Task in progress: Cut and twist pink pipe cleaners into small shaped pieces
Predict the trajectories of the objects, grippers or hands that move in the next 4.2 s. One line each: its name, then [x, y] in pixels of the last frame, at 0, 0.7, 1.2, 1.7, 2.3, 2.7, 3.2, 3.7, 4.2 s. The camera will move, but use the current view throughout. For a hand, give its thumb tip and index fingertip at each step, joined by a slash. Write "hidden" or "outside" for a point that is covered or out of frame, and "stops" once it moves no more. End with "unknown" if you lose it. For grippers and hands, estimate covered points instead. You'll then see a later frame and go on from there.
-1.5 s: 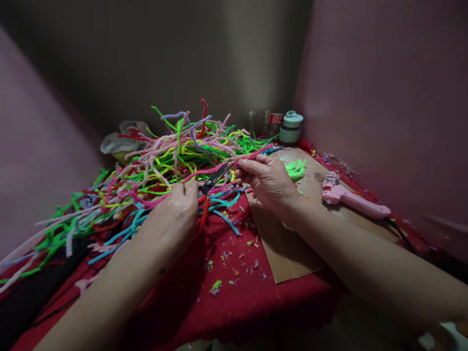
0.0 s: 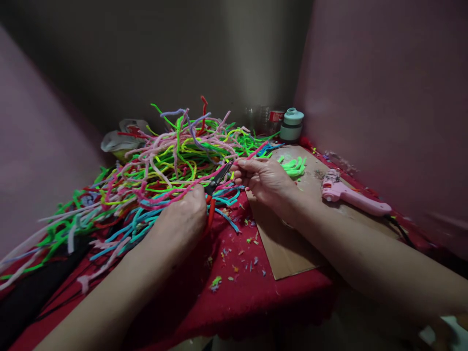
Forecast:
scissors with red and yellow handles: [211, 189] [211, 191] [221, 237] [217, 241] stops
hot pink pipe cleaner: [233, 164] [233, 164] [231, 167] [225, 178] [220, 179] [228, 189] [237, 167] [216, 183] [212, 189]
left hand: [199, 203]/[201, 198] [200, 205]/[202, 203] [216, 231]/[220, 231] [209, 200]/[213, 200] [212, 198]/[211, 207] [214, 202]/[219, 205] [182, 192]/[181, 195] [212, 182]/[215, 183] [212, 187]/[210, 192]
right hand: [238, 162]/[238, 163] [238, 161]/[238, 163] [236, 164]/[239, 164] [222, 178]/[222, 178] [226, 172]/[227, 169] [211, 200]/[210, 198] [238, 158]/[237, 163] [221, 176]/[223, 187] [213, 188]/[214, 197]

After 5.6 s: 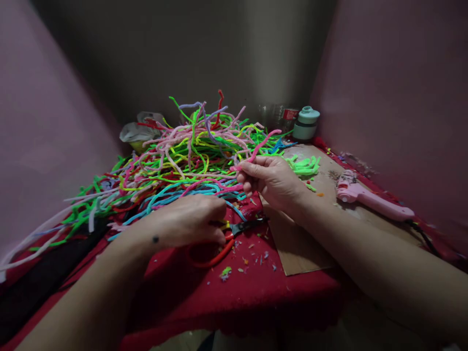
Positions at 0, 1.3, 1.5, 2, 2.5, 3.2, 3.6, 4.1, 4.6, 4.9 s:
scissors with red and yellow handles: [230, 231] [214, 185] [212, 179] [213, 181] [215, 183] [215, 182] [216, 182] [218, 183] [230, 228] [228, 230]
hot pink pipe cleaner: [240, 168] [252, 156] [253, 157] [253, 158] [250, 164] [250, 165] [248, 165] [251, 162] [251, 159] [239, 175]
right hand: [240, 164]/[240, 170] [260, 150]/[259, 153] [257, 153]/[258, 156] [252, 160]/[255, 162] [251, 167]/[252, 168] [250, 170]/[259, 172] [250, 169]/[257, 170] [251, 167]/[260, 170] [251, 154]/[255, 158] [239, 173]/[241, 175]

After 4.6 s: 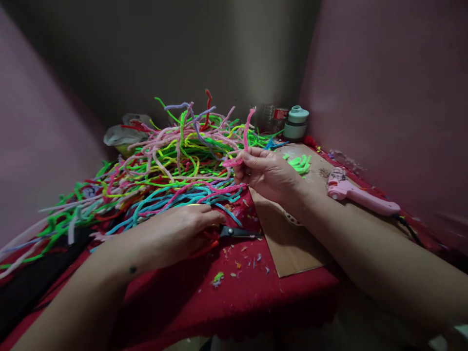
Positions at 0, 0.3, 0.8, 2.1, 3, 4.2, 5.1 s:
hot pink pipe cleaner: [240, 161] [227, 178] [209, 176] [193, 192] [185, 188] [174, 177] [181, 171]
left hand: [211, 235]/[225, 230] [220, 188]/[223, 200] [181, 165]/[182, 164] [140, 154]/[130, 159] [151, 154]/[144, 170] [132, 119]/[142, 141] [142, 101]/[156, 125]
right hand: [240, 155]/[243, 160] [227, 175]/[229, 177] [238, 159]/[239, 167] [241, 156]/[236, 155] [213, 165]/[207, 166] [199, 187]/[196, 190] [193, 194]/[202, 192]

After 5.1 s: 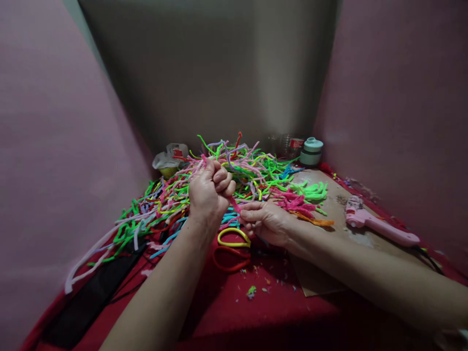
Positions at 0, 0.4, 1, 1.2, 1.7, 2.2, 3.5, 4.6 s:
hot pink pipe cleaner: [231, 199] [245, 182] [243, 186] [242, 188] [247, 189] [246, 190] [244, 187] [251, 192]
left hand: [211, 153]/[219, 168] [249, 185]/[252, 182] [252, 193]/[248, 199] [252, 193]/[248, 201] [254, 194]/[249, 192] [252, 192]/[246, 195] [252, 202]/[256, 194] [247, 210]/[248, 214]
right hand: [238, 216]/[242, 214] [248, 205]/[250, 208] [250, 206]/[250, 214] [248, 208]/[251, 218] [251, 207]/[250, 211] [251, 208]/[248, 211] [254, 207]/[256, 211] [254, 212]/[257, 217]

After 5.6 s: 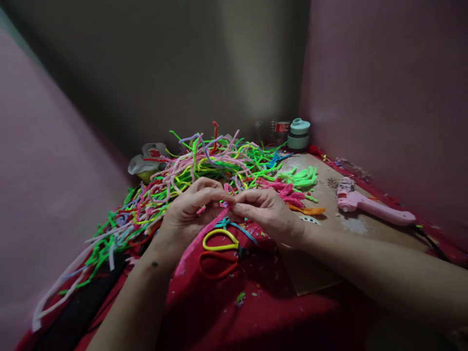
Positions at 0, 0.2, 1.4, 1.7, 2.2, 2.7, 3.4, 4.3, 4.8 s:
hot pink pipe cleaner: [216, 214] [221, 204] [223, 191] [224, 191] [227, 209] [228, 210] [229, 215] [227, 207] [224, 205]
left hand: [229, 210]/[232, 200] [231, 209]/[228, 212] [228, 209]/[219, 220] [229, 210]/[218, 220] [229, 211]/[222, 220] [228, 209]/[225, 215] [227, 204]/[226, 211] [229, 195]/[225, 206] [222, 192]/[217, 201]
right hand: [233, 206]/[231, 214] [230, 211]/[236, 222] [232, 212]/[235, 226] [230, 216]/[227, 223] [230, 212]/[233, 222] [230, 219]/[234, 223] [227, 223]/[232, 233] [226, 214]/[228, 227] [225, 215]/[229, 230]

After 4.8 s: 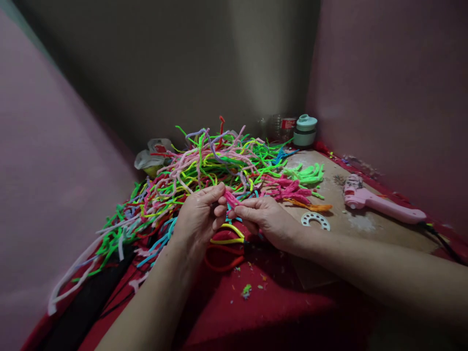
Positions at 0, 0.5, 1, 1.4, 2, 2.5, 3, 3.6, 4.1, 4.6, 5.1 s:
hot pink pipe cleaner: [231, 199] [235, 206] [244, 193] [245, 197] [249, 202] [250, 202] [247, 203] [252, 198] [251, 197] [247, 197] [246, 193]
left hand: [230, 186]/[224, 195] [238, 198]/[230, 209] [247, 198]/[245, 202] [249, 200]/[248, 211] [251, 199]/[247, 211] [259, 206]/[250, 219] [260, 209]/[255, 212] [261, 203]/[251, 217] [257, 202]/[250, 216] [256, 200]/[252, 213] [249, 204]/[247, 206]
right hand: [232, 209]/[236, 223] [235, 212]/[235, 219] [242, 195]/[247, 202] [244, 196]/[248, 197] [247, 186]/[254, 199] [248, 187]/[253, 196] [248, 185]/[252, 196] [249, 184]/[255, 197] [248, 185]/[252, 194] [246, 192]/[246, 193] [244, 203]/[241, 200]

